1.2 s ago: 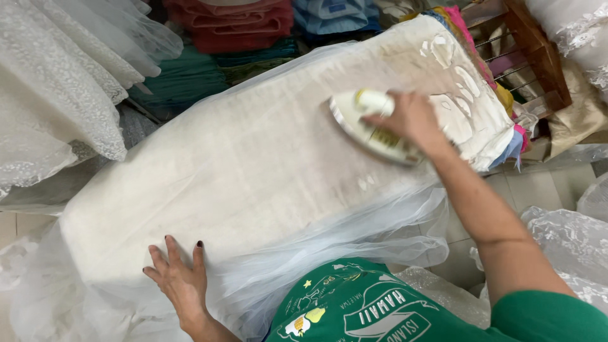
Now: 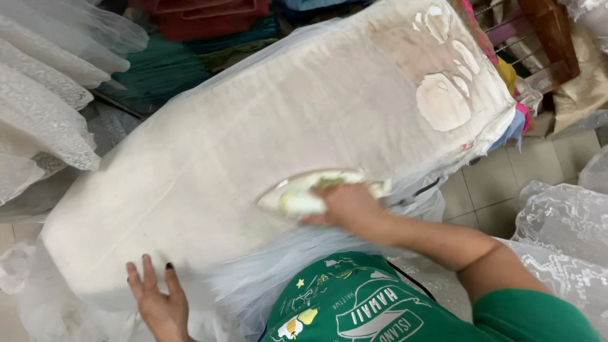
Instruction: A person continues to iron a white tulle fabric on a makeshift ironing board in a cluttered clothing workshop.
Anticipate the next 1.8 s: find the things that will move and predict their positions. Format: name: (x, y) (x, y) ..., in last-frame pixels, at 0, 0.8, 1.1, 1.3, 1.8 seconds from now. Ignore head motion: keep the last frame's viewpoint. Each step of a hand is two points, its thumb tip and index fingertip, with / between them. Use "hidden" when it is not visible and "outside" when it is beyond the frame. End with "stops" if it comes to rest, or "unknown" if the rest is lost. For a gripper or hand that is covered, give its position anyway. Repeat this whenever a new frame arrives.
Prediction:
white and yellow clothes iron: (318, 195) (359, 187) (376, 143) (408, 91) (402, 158)
left hand: (169, 276)/(145, 263) (204, 257)/(183, 240) stops
right hand: (303, 226)/(314, 192) (348, 204)/(368, 178) (362, 158)/(377, 133) (400, 95)/(415, 78) (404, 183)/(403, 152)

